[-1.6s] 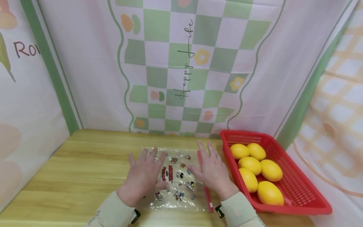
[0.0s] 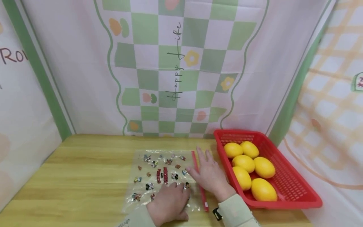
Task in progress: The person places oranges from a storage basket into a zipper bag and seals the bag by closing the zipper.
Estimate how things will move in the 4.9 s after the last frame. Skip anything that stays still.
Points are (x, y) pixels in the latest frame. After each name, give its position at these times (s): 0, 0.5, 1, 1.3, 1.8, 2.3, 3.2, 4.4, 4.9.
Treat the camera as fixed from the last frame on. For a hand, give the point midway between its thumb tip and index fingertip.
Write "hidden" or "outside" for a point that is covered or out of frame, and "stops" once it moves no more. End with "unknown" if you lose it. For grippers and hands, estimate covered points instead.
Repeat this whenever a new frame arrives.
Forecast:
clear cartoon-printed zipper bag with red seal: (166, 179) (165, 178) (161, 181) (159, 182) (153, 186) (146, 189) (141, 190) (143, 186) (141, 184)
left hand: (196, 205) (197, 202) (202, 201) (205, 212) (197, 215) (192, 208) (183, 194) (185, 192) (192, 191)
right hand: (200, 157) (199, 159) (197, 159) (197, 159) (196, 160) (195, 160) (191, 157) (184, 171) (183, 170)

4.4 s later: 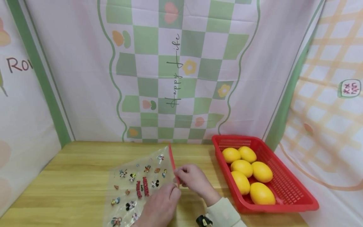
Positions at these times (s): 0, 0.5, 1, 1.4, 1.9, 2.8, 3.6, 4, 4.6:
clear cartoon-printed zipper bag with red seal: (143, 190) (142, 189) (142, 188) (142, 188) (144, 187) (146, 184) (144, 187) (148, 188) (153, 189)
left hand: (185, 195) (192, 195) (179, 173) (176, 169) (176, 168) (178, 169) (170, 165) (168, 164) (160, 165)
right hand: (183, 175) (183, 174) (181, 174) (179, 174) (176, 174) (177, 175) (187, 175) (192, 174) (197, 172)

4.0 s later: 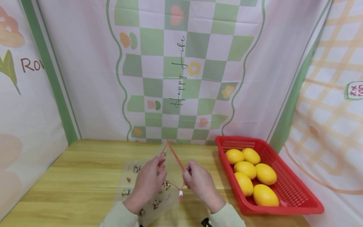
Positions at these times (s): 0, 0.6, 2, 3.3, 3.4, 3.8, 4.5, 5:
clear cartoon-printed zipper bag with red seal: (152, 187) (157, 188) (158, 192) (164, 197) stops
left hand: (172, 164) (163, 165) (170, 168) (168, 173) (168, 173) (169, 176) (171, 174) (171, 174)
right hand: (195, 174) (200, 173) (194, 165) (204, 169) (204, 169) (203, 170) (202, 170) (201, 167)

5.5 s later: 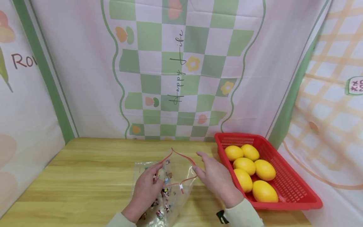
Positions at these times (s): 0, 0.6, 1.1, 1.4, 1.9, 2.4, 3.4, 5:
right hand: (203, 160) (219, 153) (238, 153) (250, 155) (260, 162) (260, 169) (261, 182) unknown

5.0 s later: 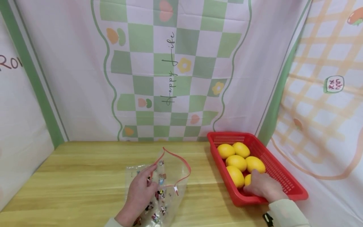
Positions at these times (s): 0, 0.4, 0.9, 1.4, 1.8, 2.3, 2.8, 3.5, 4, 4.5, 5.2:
yellow citrus fruit: hidden (255, 180) (255, 171) (250, 162) (244, 158) (236, 154) (223, 151) (200, 155) (187, 160) (182, 164) (180, 166)

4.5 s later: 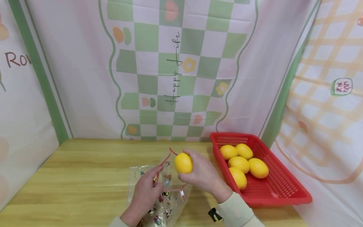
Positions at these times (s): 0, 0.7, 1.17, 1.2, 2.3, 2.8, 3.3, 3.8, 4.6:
clear cartoon-printed zipper bag with red seal: (160, 194) (159, 195) (160, 195) (160, 195) (164, 194) (168, 190) (170, 185) stops
yellow citrus fruit: (184, 164) (183, 166) (181, 167) (181, 167) (171, 182) (173, 186) stops
left hand: (170, 175) (170, 175) (171, 175) (171, 175) (169, 172) (171, 166) (170, 160) stops
right hand: (189, 162) (186, 164) (186, 167) (186, 167) (193, 164) (197, 158) (199, 150) stops

